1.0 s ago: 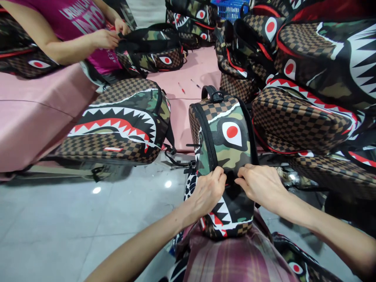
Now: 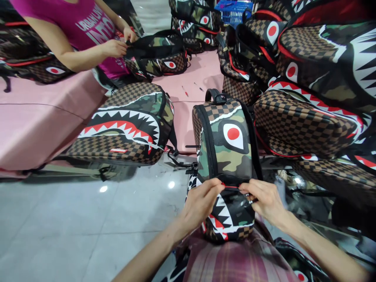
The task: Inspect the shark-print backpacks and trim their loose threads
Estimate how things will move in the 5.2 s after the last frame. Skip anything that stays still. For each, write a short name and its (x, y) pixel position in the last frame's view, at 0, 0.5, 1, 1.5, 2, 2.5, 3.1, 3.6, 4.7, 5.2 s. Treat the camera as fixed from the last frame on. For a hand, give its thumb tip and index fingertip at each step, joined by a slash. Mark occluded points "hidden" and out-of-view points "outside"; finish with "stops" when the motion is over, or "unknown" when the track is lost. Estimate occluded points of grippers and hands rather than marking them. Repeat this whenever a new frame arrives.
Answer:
checkered camo shark-print backpack: (227, 166) (226, 163) (224, 163) (225, 162) (225, 168) (222, 166) (224, 167) (226, 169) (187, 110) (189, 100)
small black thread snips: (250, 197) (251, 189) (257, 182) (262, 176) (268, 170) (241, 172) (231, 169) (236, 169) hidden hidden
left hand: (219, 194)/(225, 190) (224, 203)/(231, 195) (223, 200)/(230, 193) (224, 200)/(231, 194) (230, 159)/(231, 163) (213, 168)/(209, 161) (217, 167)/(214, 161) (219, 168)/(218, 163) (162, 107)/(163, 108) (167, 94)/(168, 100)
right hand: (251, 191)/(239, 191) (247, 193)/(243, 181) (242, 181)/(244, 186) (248, 170)/(246, 175) (251, 170)/(253, 171) (235, 172)/(232, 168) (235, 172)/(235, 165) (241, 173)/(239, 167) (207, 82)/(210, 82) unknown

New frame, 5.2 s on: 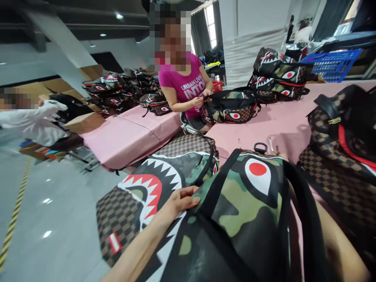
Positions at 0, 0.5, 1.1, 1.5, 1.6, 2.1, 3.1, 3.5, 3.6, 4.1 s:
slim silver and black pen: (271, 145) (319, 144) outside hidden hidden hidden hidden outside outside outside

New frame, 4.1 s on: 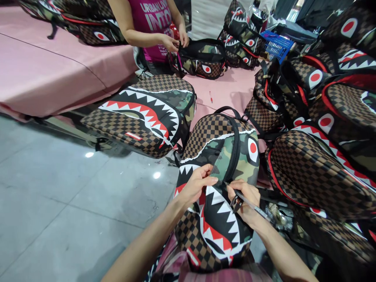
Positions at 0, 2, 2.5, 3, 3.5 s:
checkered camo shark-print backpack: (217, 190) (211, 152) hidden (277, 168) (291, 198)
small black thread snips: (236, 204) hidden outside hidden hidden
left hand: (219, 181)/(215, 176) (191, 150)/(189, 147) unknown

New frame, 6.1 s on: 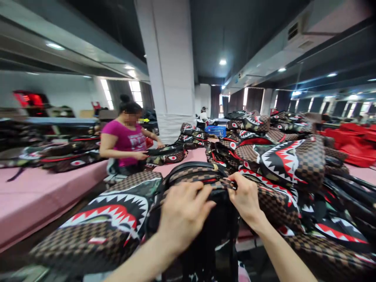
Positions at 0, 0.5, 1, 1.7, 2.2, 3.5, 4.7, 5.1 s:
checkered camo shark-print backpack: (194, 219) (189, 225) (182, 225) (184, 218) (189, 215) (198, 212) (208, 206) (207, 207)
small black thread snips: (231, 183) (234, 181) (222, 176) (190, 165) (192, 164) (237, 170) (234, 185) (233, 186)
left hand: (202, 189)/(203, 178) (211, 218)/(209, 199) (209, 218)/(201, 183) (173, 213)/(179, 197) (176, 178)/(168, 186) (211, 198)/(212, 194) (213, 204)/(215, 200) (213, 204)/(217, 200)
right hand: (231, 183)/(228, 184) (224, 179)/(224, 180) (208, 173)/(211, 182) (180, 170)/(191, 175) (181, 169)/(192, 174) (226, 173)/(224, 173) (237, 186)/(234, 185) (236, 187)/(233, 187)

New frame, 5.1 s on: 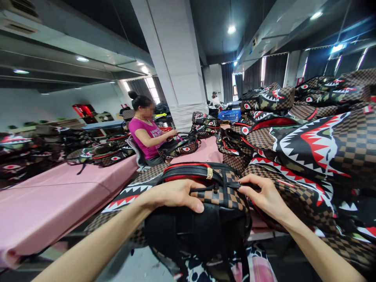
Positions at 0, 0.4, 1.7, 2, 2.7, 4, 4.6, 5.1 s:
checkered camo shark-print backpack: (199, 215) (196, 207) (196, 212) (160, 247) (204, 237) (201, 242) (202, 239) (199, 241)
small black thread snips: (236, 185) (243, 226) (243, 185) (236, 201) (225, 222) (227, 257) (253, 260) (256, 238)
left hand: (203, 214)/(214, 204) (209, 186)/(202, 178) (183, 218)/(190, 201) (134, 217)/(168, 202) (192, 222)/(199, 221) outside/(216, 255) (212, 280)/(215, 259) (208, 279)/(216, 258)
right hand: (239, 187)/(236, 185) (230, 215)/(226, 209) (228, 191)/(235, 195) unknown

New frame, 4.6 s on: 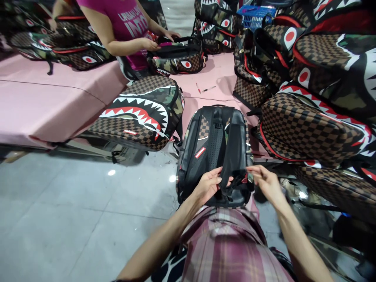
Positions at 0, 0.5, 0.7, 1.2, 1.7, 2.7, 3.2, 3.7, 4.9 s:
checkered camo shark-print backpack: (214, 155) (211, 156) (212, 156) (214, 159) (213, 133) (205, 127) (204, 127) (205, 129) (213, 127)
small black thread snips: (261, 175) (268, 163) (268, 172) (244, 148) (234, 140) (233, 98) (232, 97) (239, 97) hidden
left hand: (223, 181)/(225, 169) (221, 180)/(226, 169) (225, 198)/(231, 186) (198, 152)/(202, 136) (214, 92)/(214, 94) (215, 102)/(216, 93) (216, 103)/(217, 94) (217, 104)/(218, 95) (232, 90)/(236, 92)
right hand: (253, 174)/(245, 170) (262, 158)/(254, 162) (257, 170)/(254, 170) (234, 145)/(240, 136) (225, 137)/(227, 130) (235, 98)/(234, 99) (236, 98)/(235, 99) (239, 97)/(238, 99) (234, 100)/(235, 100)

